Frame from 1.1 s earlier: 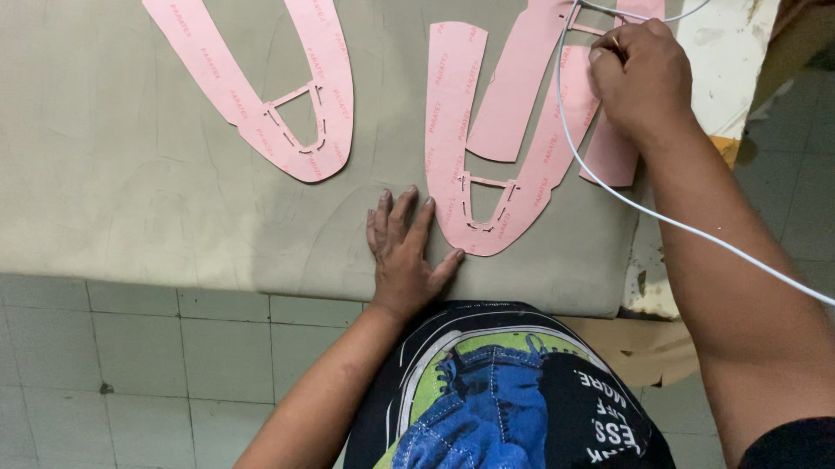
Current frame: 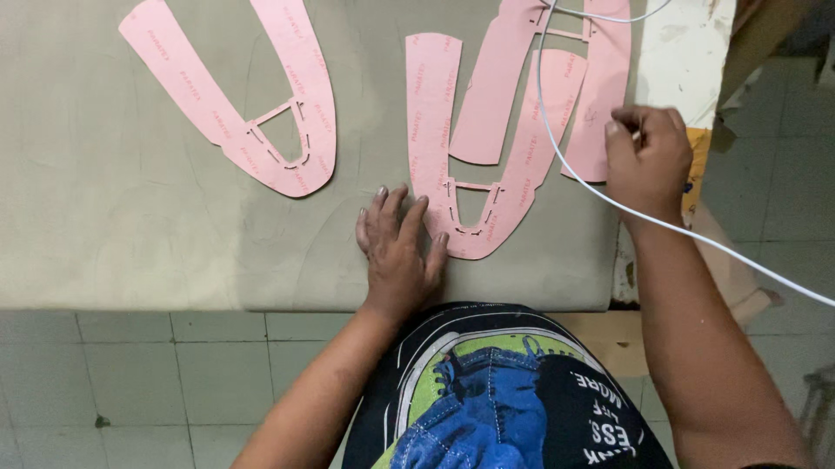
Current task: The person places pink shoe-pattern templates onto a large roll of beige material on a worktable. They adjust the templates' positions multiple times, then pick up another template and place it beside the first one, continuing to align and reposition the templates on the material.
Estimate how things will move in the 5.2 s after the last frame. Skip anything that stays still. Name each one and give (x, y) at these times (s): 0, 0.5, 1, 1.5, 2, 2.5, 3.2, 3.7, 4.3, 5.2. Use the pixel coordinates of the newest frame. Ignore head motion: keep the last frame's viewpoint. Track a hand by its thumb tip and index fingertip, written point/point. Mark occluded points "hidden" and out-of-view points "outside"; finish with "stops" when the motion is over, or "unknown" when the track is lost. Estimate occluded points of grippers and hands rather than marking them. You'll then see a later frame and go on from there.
pink U-shaped shoe-pattern template: (497, 68) (497, 68) (486, 66) (480, 66) stops
left hand: (443, 237)/(423, 198) (444, 177)/(428, 142) (440, 177)/(434, 149) unknown
right hand: (613, 126)/(617, 117) (579, 192)/(614, 171) (578, 192)/(602, 172) (583, 186)/(599, 173) stops

